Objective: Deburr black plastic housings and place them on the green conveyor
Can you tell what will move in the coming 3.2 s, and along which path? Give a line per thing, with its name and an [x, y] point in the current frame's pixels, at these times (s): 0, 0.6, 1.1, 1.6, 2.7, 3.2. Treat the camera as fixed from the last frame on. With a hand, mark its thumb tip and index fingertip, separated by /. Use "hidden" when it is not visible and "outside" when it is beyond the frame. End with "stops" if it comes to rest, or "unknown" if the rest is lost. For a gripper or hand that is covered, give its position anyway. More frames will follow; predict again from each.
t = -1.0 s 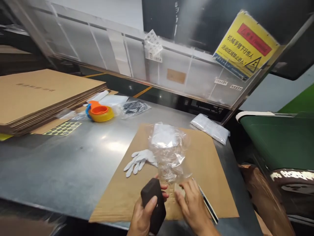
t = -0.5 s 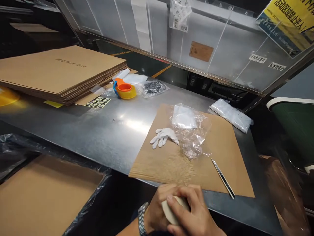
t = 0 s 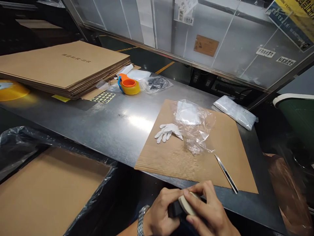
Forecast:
black plastic housing: [178, 208] [175, 197] [177, 207] hidden [176, 197] [180, 189]
beige wedge-shaped felt pad: [189, 204] [189, 202] [184, 204] [195, 192] [184, 231] [206, 166]
left hand: [185, 214]/[191, 207] [175, 181]/[182, 162] [181, 175]/[197, 194] unknown
right hand: [187, 218]/[178, 193] [189, 215]/[183, 194] [188, 209]/[180, 191] [195, 203]/[186, 187] [181, 235]/[176, 224] [204, 168]/[205, 159]

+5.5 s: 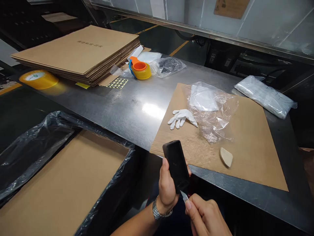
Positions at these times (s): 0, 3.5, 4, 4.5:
black plastic housing: [176, 166] [169, 166] [179, 166] [180, 167]
cream and black utility knife: [188, 205] hidden [204, 196] [203, 202]
left hand: [165, 156]/[186, 161] [157, 170]/[175, 160] [171, 155]/[187, 161] [169, 156]/[188, 161]

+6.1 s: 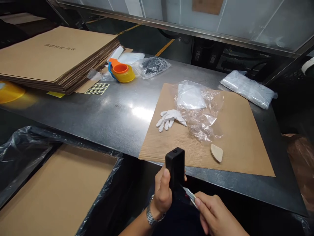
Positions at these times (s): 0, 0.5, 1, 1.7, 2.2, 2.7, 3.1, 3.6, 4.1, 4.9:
black plastic housing: [176, 172] [178, 169] [187, 175] [192, 189] [189, 185] [193, 193] [190, 190] [192, 148] stops
cream and black utility knife: [196, 202] [236, 166] [243, 166] stops
small clear plastic bag: hidden hidden hidden hidden hidden hidden hidden [199, 127] [204, 123] [203, 137]
left hand: [167, 167]/[181, 171] [171, 156]/[185, 165] [181, 160]/[196, 173] [191, 171]/[200, 187] [182, 168]/[196, 183] [188, 175]/[198, 189] [189, 170]/[201, 197] [188, 142]/[187, 135] [193, 127]/[198, 112] [195, 129]/[201, 125]
right hand: [193, 201]/[191, 218] [233, 165]/[229, 160] [228, 163]/[230, 154] [190, 192]/[185, 191] [198, 182]/[199, 162] [200, 174]/[196, 171] [212, 157]/[209, 170] [204, 112]/[204, 113] [212, 121]/[210, 126] [221, 139]/[217, 147]

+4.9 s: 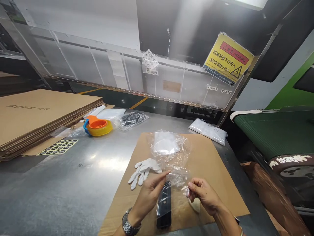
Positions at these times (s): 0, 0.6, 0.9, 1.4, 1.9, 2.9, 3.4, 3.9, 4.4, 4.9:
black plastic housing: [164, 205] [164, 205] [164, 205] [164, 205] [164, 205] [191, 213] [188, 225] outside outside outside
small clear plastic bag: [174, 185] [171, 183] [166, 178] [171, 187] [166, 192] [162, 212] [176, 215] [172, 200] [170, 210] [163, 201]
left hand: [166, 179]/[172, 172] [158, 178]/[161, 177] [153, 185]/[150, 177] [169, 212]/[166, 209] [154, 199]/[153, 193] [147, 213]/[150, 206] [161, 213]/[162, 221] [161, 222]/[167, 217] [159, 199]/[153, 216] [151, 205]/[155, 204]
right hand: [188, 183]/[188, 193] [194, 176]/[187, 176] [161, 215]/[161, 201] [164, 202]/[166, 210] [161, 205]/[162, 217] [198, 220]/[196, 217] unknown

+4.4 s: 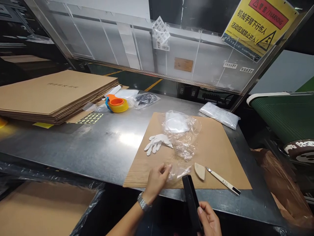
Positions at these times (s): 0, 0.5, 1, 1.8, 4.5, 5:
black plastic housing: [193, 203] [185, 209] [178, 215] [182, 190] hidden hidden
black plastic housing: hidden hidden hidden hidden outside [307, 110]
small clear plastic bag: [179, 173] [173, 166] [177, 169] [174, 166] hidden hidden
left hand: [170, 164]/[165, 175] [163, 167]/[166, 167] [175, 177]/[171, 186] [169, 176]/[175, 175] unknown

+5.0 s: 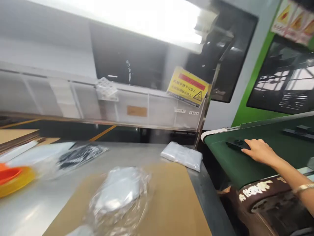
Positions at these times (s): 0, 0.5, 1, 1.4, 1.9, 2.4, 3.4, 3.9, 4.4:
black plastic housing: [238, 145] outside hidden hidden hidden hidden hidden hidden hidden

